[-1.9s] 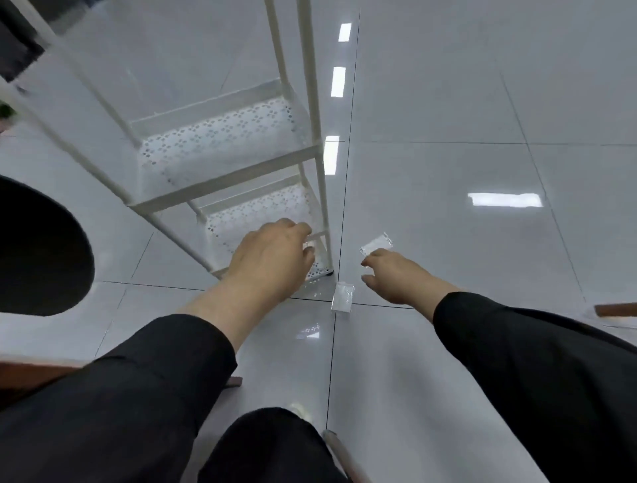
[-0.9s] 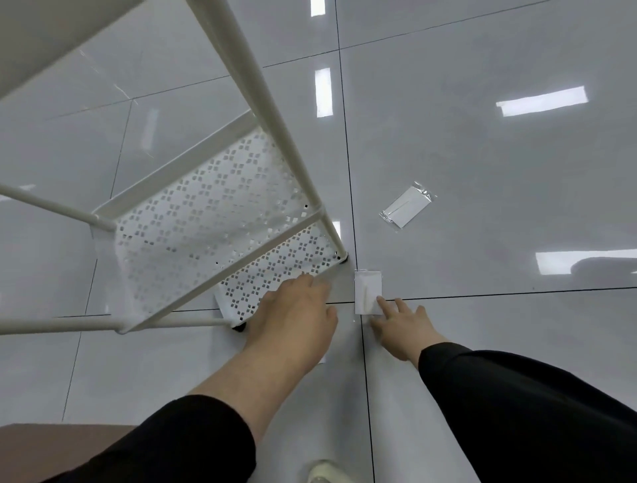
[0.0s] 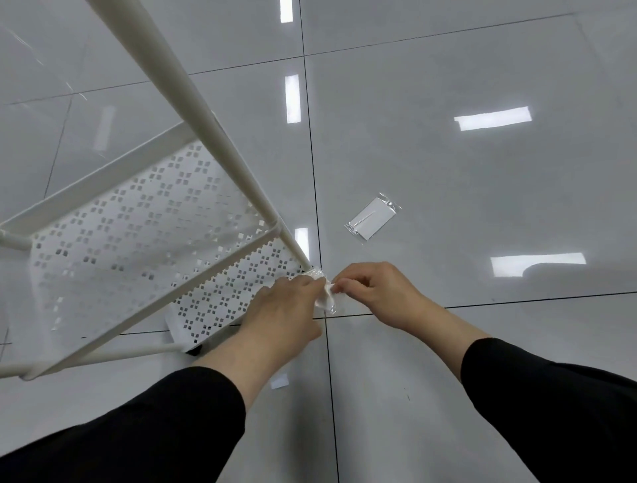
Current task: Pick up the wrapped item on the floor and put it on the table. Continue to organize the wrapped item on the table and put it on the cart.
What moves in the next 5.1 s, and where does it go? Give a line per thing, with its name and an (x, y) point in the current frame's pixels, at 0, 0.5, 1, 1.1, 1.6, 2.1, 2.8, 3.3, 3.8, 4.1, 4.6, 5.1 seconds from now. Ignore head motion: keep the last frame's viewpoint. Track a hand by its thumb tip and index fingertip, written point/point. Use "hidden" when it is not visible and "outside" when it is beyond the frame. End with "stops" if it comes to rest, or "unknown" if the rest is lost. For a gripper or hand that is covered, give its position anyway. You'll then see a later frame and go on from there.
wrapped napkin packet: (323, 292) (306, 286) (300, 291) (295, 294) (296, 313) (292, 320) (295, 308) hidden hidden hidden hidden hidden
wrapped napkin packet: (372, 217) (372, 217) (372, 217) (371, 226) (389, 291) (377, 318) (320, 310) hidden hidden hidden hidden hidden
left hand: (318, 318)/(325, 293) (286, 284)/(278, 303) (283, 285)/(269, 307) (281, 289)/(266, 310) (280, 310)/(269, 336) (278, 318)/(269, 339) (278, 279)/(299, 308) unknown
right hand: (341, 282)/(333, 293) (361, 265)/(364, 243) (361, 261)/(360, 242) (362, 273)/(363, 253) (390, 329)/(381, 318) (402, 313)/(387, 292) (327, 313)/(320, 305) unknown

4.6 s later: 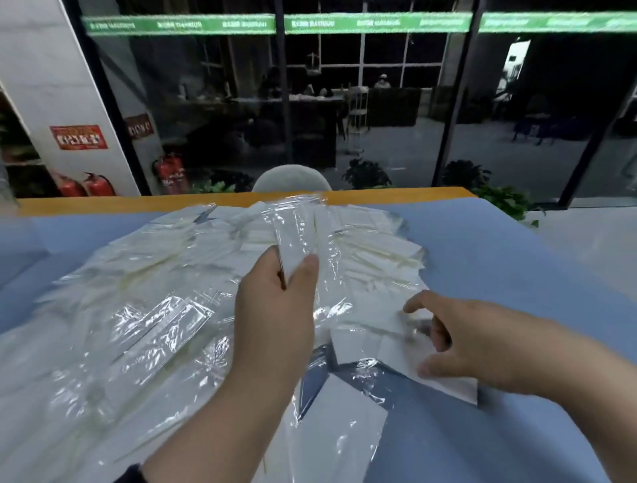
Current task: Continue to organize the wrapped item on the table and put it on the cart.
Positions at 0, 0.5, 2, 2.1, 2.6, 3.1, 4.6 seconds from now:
wrapped napkin packet: (299, 244) (297, 238) (284, 242) (283, 242) (293, 243) (293, 237) hidden
wrapped napkin packet: (430, 367) (451, 368) (369, 296) (370, 297) (332, 239) (343, 264) hidden
left hand: (308, 252)/(308, 271) (302, 248)/(297, 267) (293, 250)/(290, 271) (293, 250)/(290, 269) (312, 238)/(325, 241) (332, 252)/(327, 235) (352, 284)/(348, 281)
right hand: (411, 365)/(401, 309) (448, 371)/(431, 330) (366, 296)/(372, 249) (375, 291)/(372, 254) (349, 239)/(329, 222) (346, 247)/(338, 229) (369, 268)/(385, 230)

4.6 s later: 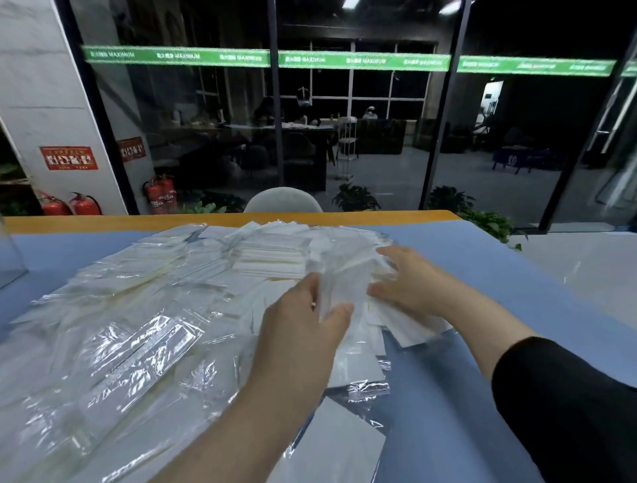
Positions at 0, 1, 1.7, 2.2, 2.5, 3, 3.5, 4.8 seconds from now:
bundle of wrapped napkin packets: (346, 284) (315, 251) (399, 307) (444, 375) (444, 381) (394, 277) (148, 259) (259, 278)
stack of wrapped napkin packets: (271, 254) (271, 254) (271, 254) (271, 254) (271, 254) (271, 254) (263, 245) (369, 234)
left hand: (347, 300)/(343, 297) (283, 239)/(301, 269) (303, 210)/(348, 224) (414, 287)/(420, 324) (391, 328)/(414, 316) (393, 264)/(392, 275) (138, 244)/(148, 262) (245, 242)/(255, 258)
right hand: (363, 286)/(377, 249) (359, 269)/(348, 247) (437, 317)/(423, 292) (429, 383)/(429, 328) (441, 392)/(440, 333) (415, 294)/(416, 274) (261, 272)/(262, 219) (377, 225)/(356, 218)

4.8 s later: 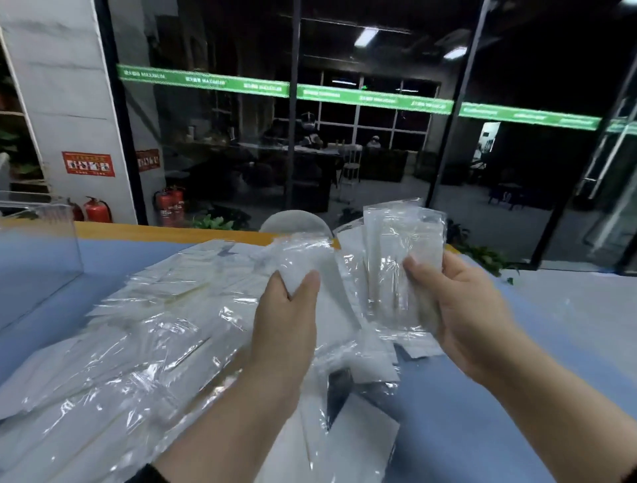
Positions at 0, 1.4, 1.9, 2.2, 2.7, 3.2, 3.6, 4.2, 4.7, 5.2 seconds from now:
bundle of wrapped napkin packets: (317, 294) (566, 429) outside outside outside outside outside outside outside outside
left hand: (308, 266)/(315, 278) (554, 369)/(534, 375) unknown
right hand: (408, 260)/(392, 254) (599, 448)/(582, 393) outside outside unknown

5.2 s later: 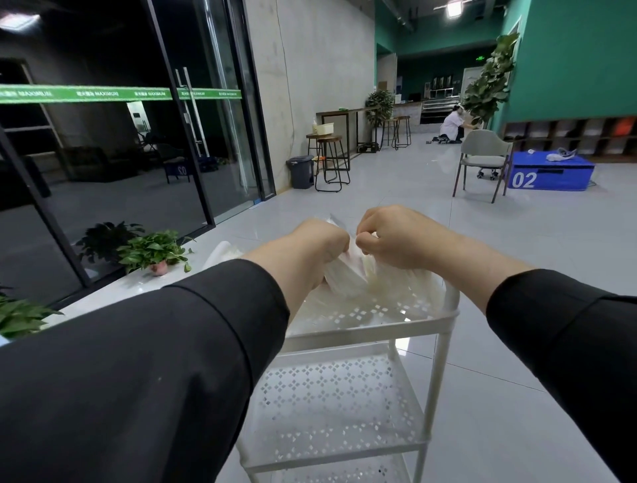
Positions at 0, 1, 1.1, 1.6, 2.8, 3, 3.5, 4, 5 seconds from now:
bundle of wrapped napkin packets: (345, 267) (359, 279) (352, 278) hidden hidden hidden hidden hidden hidden
left hand: (341, 249)/(340, 247) (341, 246)/(345, 264) (336, 242)/(340, 251) (282, 280)/(276, 252) (388, 233)/(366, 222) (378, 219)/(363, 217) (291, 278)/(273, 255) (288, 309)/(270, 291) (295, 286)/(278, 286)
right hand: (366, 237)/(376, 246) (364, 232)/(367, 245) (360, 231)/(355, 238) (380, 219)/(379, 217) (414, 249)/(399, 244) (414, 249)/(419, 233) (369, 247)/(375, 210) (305, 305)/(299, 278) (306, 296)/(315, 271)

